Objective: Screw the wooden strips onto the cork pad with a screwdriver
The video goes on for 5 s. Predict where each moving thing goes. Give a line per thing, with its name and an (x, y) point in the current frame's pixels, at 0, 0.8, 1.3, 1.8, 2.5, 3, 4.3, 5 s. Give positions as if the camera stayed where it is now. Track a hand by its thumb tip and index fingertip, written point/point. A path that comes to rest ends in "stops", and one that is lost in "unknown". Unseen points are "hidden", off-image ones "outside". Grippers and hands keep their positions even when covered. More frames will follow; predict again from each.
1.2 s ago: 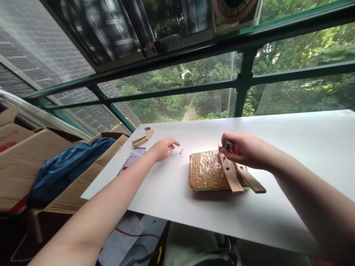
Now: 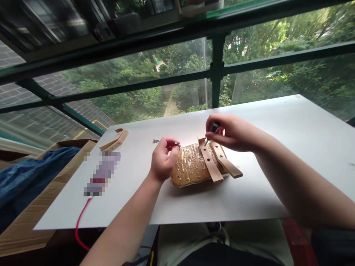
black-handled screwdriver: (214, 129) (232, 134) (230, 135) (230, 135) (230, 136) (230, 136) (236, 132) (214, 135)
small metal screw: (177, 143) (205, 153) (204, 155) (209, 159) (209, 159) hidden hidden (212, 158)
left hand: (176, 147)/(178, 144) (201, 158)/(205, 153) (200, 162)/(205, 156) (202, 165)/(207, 161) (204, 163)/(208, 161) (205, 164)/(211, 160) (210, 158)/(210, 158) (211, 160)/(212, 159)
right hand: (208, 137)/(210, 135) (230, 135)/(229, 133) (227, 137)/(227, 136) (227, 137)/(227, 136) (228, 140)/(226, 136) (227, 140)/(226, 137) (231, 132)/(235, 127) (206, 138)/(211, 133)

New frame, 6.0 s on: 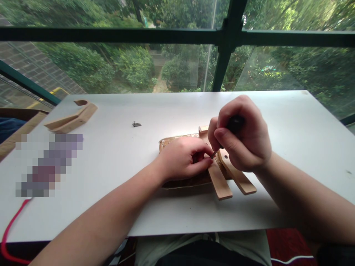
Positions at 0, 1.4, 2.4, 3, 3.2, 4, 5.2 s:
black-handled screwdriver: (230, 131) (226, 134) (225, 133) (223, 137) (223, 136) (226, 138) (224, 133)
right hand: (216, 133)/(222, 128) (217, 139)/(213, 138) (214, 139)/(214, 141) (229, 149)/(206, 140) (230, 144)/(213, 134) (215, 150)/(209, 141) (214, 144)/(217, 139)

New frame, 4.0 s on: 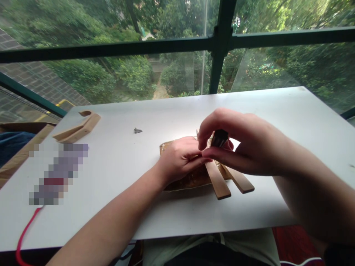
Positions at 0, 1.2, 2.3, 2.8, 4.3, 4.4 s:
black-handled screwdriver: (219, 140) (218, 135) (215, 139) (211, 138) (219, 137) (218, 138)
right hand: (210, 151)/(203, 144) (209, 146)/(211, 141) (208, 150)/(205, 147) (216, 147)/(201, 142) (209, 149)/(213, 144) (208, 150)/(213, 144)

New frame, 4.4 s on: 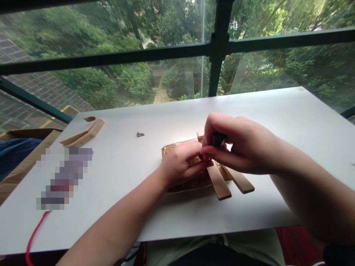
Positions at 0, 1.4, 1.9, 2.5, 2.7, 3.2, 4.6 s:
right hand: (207, 152)/(212, 146) (216, 158)/(198, 145) (214, 155)/(219, 150) (212, 151)/(219, 148) (212, 153)/(216, 150) (223, 156)/(202, 151) (221, 154)/(199, 148)

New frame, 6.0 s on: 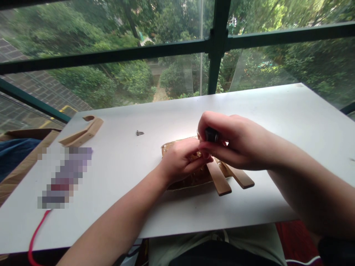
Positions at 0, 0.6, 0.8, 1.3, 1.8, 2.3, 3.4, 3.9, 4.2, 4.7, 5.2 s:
right hand: (204, 148)/(206, 144) (214, 152)/(205, 149) (211, 150)/(206, 146) (211, 149)/(206, 146) (206, 152)/(211, 141) (218, 146)/(201, 144) (219, 143)/(204, 136) (215, 143)/(210, 137) (224, 144)/(201, 138) (215, 147)/(203, 140) (210, 149)/(211, 143)

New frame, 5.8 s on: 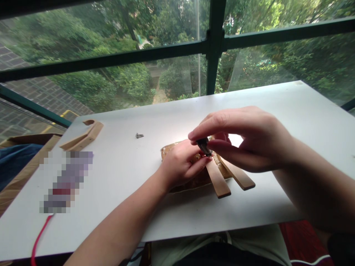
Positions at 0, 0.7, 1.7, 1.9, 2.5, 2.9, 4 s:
black-handled screwdriver: (204, 146) (212, 139) (216, 140) (215, 139) (215, 142) (213, 143) (216, 142)
left hand: (209, 158)/(209, 154) (206, 157)/(209, 156) (202, 167)/(211, 158) (205, 169)/(211, 158) (205, 170)/(211, 160) stops
right hand: (213, 148)/(197, 145) (212, 144)/(208, 137) (210, 150)/(210, 147) (211, 148)/(209, 145) (213, 146)/(211, 150) (229, 148)/(205, 147) (217, 142)/(212, 144)

